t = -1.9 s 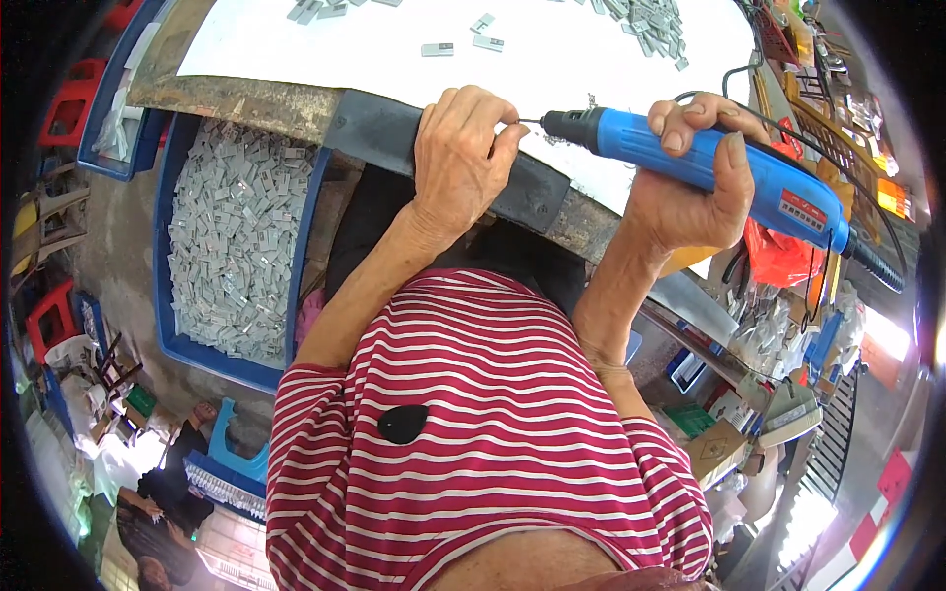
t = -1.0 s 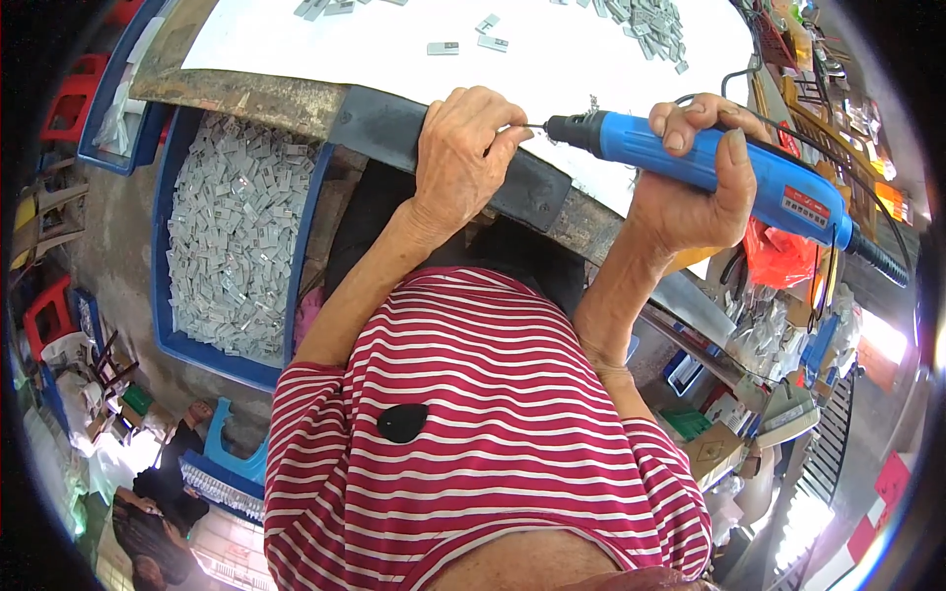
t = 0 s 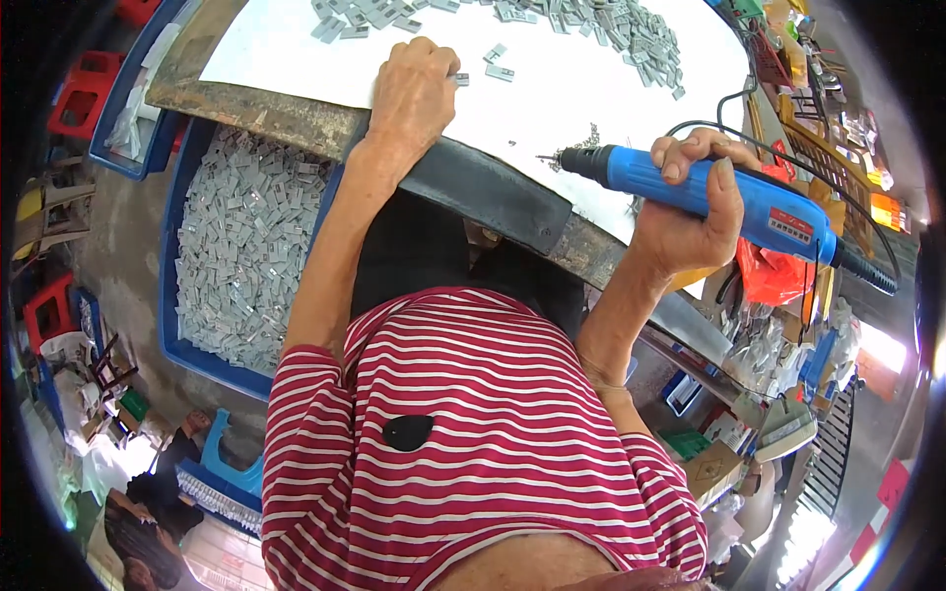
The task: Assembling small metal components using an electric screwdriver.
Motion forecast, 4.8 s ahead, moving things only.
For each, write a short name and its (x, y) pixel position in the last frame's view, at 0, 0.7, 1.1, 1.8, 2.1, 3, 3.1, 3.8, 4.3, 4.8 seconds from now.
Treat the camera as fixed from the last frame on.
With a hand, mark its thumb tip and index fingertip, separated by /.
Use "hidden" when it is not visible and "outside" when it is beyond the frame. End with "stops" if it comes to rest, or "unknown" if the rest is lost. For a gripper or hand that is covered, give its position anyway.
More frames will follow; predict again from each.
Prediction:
blue electric screwdriver: (709, 192) (697, 129) (670, 97) (662, 92) (660, 93) (669, 108) (683, 126) (729, 219) (710, 193) (699, 181)
small grey metal plate: (458, 80) (520, 122) (522, 125) (523, 125) (525, 126) (522, 127) (518, 126) (518, 122) (260, 170) hidden
left hand: (449, 81)/(451, 65) (512, 125)/(511, 112) (515, 128)/(513, 114) (514, 128)/(511, 115) (513, 129)/(510, 115) (510, 127)/(510, 112) (511, 126)/(507, 113) (512, 125)/(512, 106) (261, 177)/(256, 169) (327, 166)/(325, 152)
right hand: (720, 174)/(732, 143) (673, 91)/(670, 68) (630, 54)/(641, 45) (608, 50)/(616, 45) (602, 57)/(609, 48) (591, 91)/(603, 63) (615, 106)/(624, 61) (715, 193)/(737, 167) (684, 162)/(702, 140) (684, 149)/(696, 122)

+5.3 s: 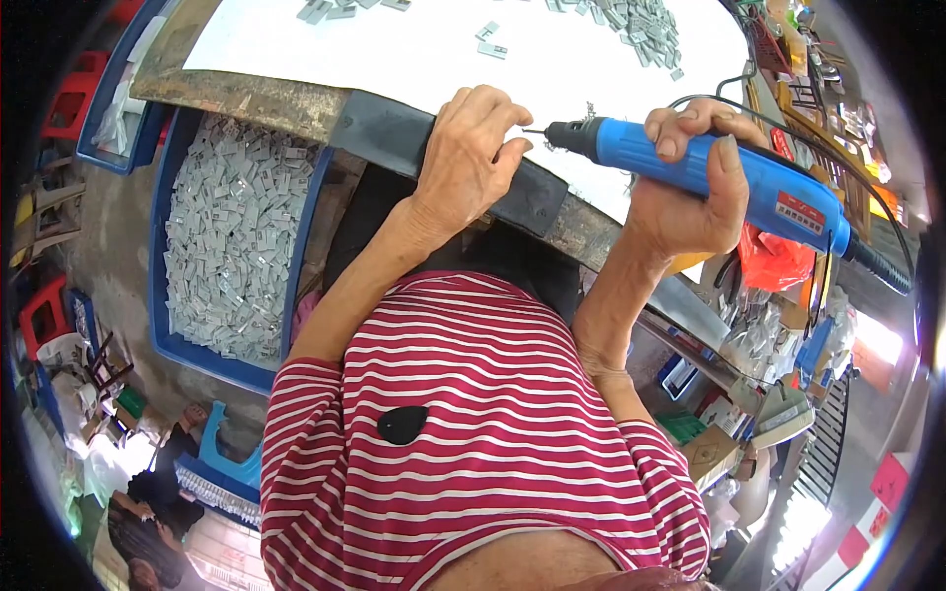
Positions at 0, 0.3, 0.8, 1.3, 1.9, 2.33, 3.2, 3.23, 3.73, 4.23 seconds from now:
blue electric screwdriver: (712, 170) (710, 166) (707, 169) (709, 168) (721, 179) (717, 158) (646, 39) (645, 38) (634, 36) (627, 31)
small grey metal plate: (492, 50) (492, 50) (492, 50) (492, 50) (502, 50) (498, 85) (499, 93) stops
left hand: (524, 142)/(524, 121) (519, 139)/(515, 127) (516, 142)/(513, 130) (513, 145)/(516, 131) (494, 50)/(504, 38) (491, 89)/(494, 76) (489, 93)/(489, 81) stops
right hand: (724, 154)/(736, 117) (719, 150)/(732, 110) (713, 149)/(728, 110) (712, 150)/(723, 113) (723, 159)/(737, 131) (712, 125)/(721, 100) (600, 4)/outside (600, 4)/outside (582, 3)/outside (560, 10)/outside

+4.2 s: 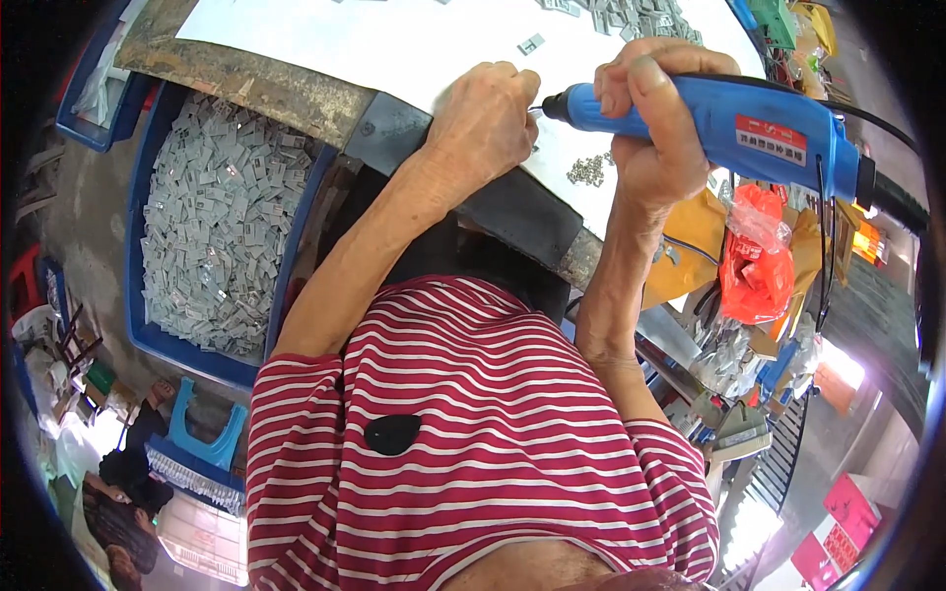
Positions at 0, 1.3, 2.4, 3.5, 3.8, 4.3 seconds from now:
blue electric screwdriver: (709, 118) (736, 239) (740, 255) (755, 280) stops
small grey metal plate: (534, 114) (497, 99) hidden hidden hidden hidden
left hand: (524, 112)/(519, 103) (479, 111)/(482, 82) (555, 164)/(561, 140) (558, 127)/(573, 136) (558, 126)/(572, 139) (559, 127)/(571, 145)
right hand: (649, 72)/(661, 59) (719, 200)/(738, 179) (741, 235)/(762, 205) (787, 290)/(818, 259) (784, 290)/(816, 259) (778, 288)/(812, 257)

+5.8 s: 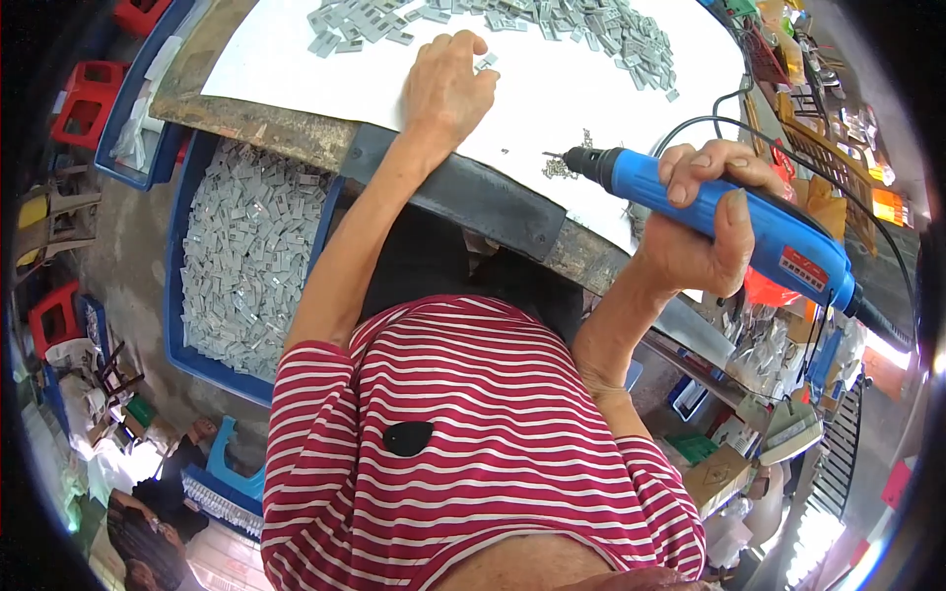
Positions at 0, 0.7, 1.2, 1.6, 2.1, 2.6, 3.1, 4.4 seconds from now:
blue electric screwdriver: (712, 211) (716, 211) (718, 197) (688, 124) (639, 78) (632, 78) (631, 88) (622, 84)
small grey metal plate: (485, 62) (498, 65) (503, 103) (500, 121) stops
left hand: (491, 71)/(477, 50) (486, 65)/(499, 49) (490, 99)/(493, 88) (499, 129)/(498, 112) stops
right hand: (732, 204)/(753, 162) (716, 200)/(739, 167) (716, 177)/(735, 147) (660, 79)/(664, 64) (589, 39)/(598, 34) (575, 40)/(591, 35) (576, 58)/(582, 42) (550, 70)/(566, 42)

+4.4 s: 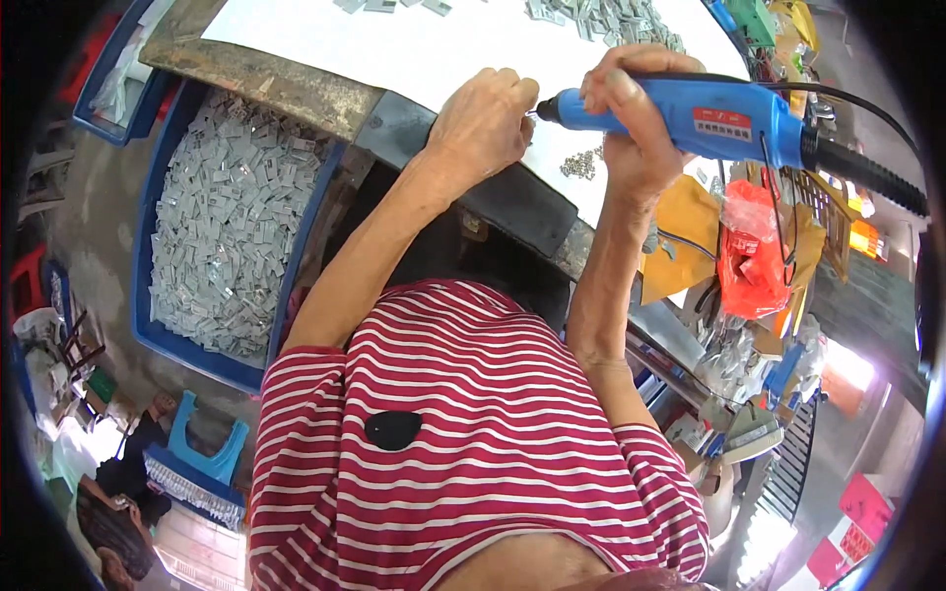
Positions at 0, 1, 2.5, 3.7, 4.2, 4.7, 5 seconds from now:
blue electric screwdriver: (680, 112) (712, 216) (704, 230) (712, 253) (716, 268) (731, 278) (729, 271)
small grey metal plate: (531, 118) (493, 100) hidden hidden hidden hidden hidden
bunch of grey metal plates: (381, 4) (381, 4) outside (551, 76) (575, 103) (565, 97) (565, 97)
left hand: (522, 116)/(522, 106) (480, 114)/(477, 100) (440, 5)/outside (545, 98)/(556, 49) (572, 104)/(589, 65) (561, 42)/(566, 32) (570, 45)/(562, 41)
right hand: (613, 81)/(633, 57) (714, 208)/(728, 172) (705, 227)/(714, 196) (725, 249)/(733, 220) (729, 269)/(738, 238) (736, 276)/(748, 242) (735, 264)/(747, 236)

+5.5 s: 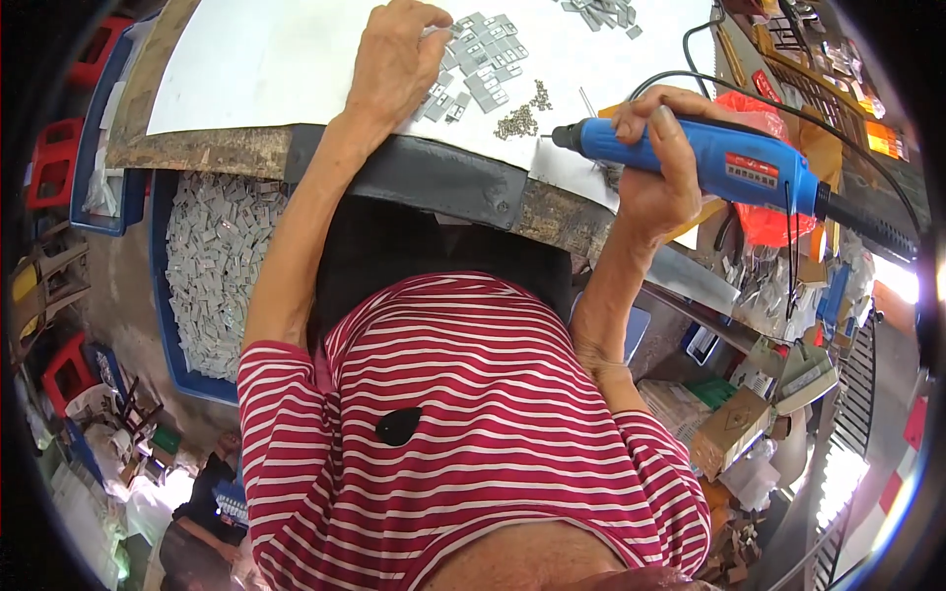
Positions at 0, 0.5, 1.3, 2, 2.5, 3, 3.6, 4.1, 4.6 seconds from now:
blue electric screwdriver: (692, 155) (691, 154) (698, 159) (694, 156) (699, 160) (705, 164) (723, 129) (731, 144) (699, 150)
left hand: (447, 32)/(449, 19) (482, 125)/(489, 106) (522, 140)/(516, 126) (521, 138)/(515, 124) (513, 135)/(509, 120) (514, 134)/(515, 120) (449, 113)/(464, 110) (444, 114)/(461, 119) (453, 116)/(473, 131)
right hand: (663, 112)/(676, 97) (684, 124)/(695, 97) (715, 142)/(723, 112) (717, 138)/(723, 107) (732, 154)/(729, 111) (741, 163)/(744, 120) (719, 88)/(691, 41) (729, 85)/(705, 59) (749, 148)/(738, 96)

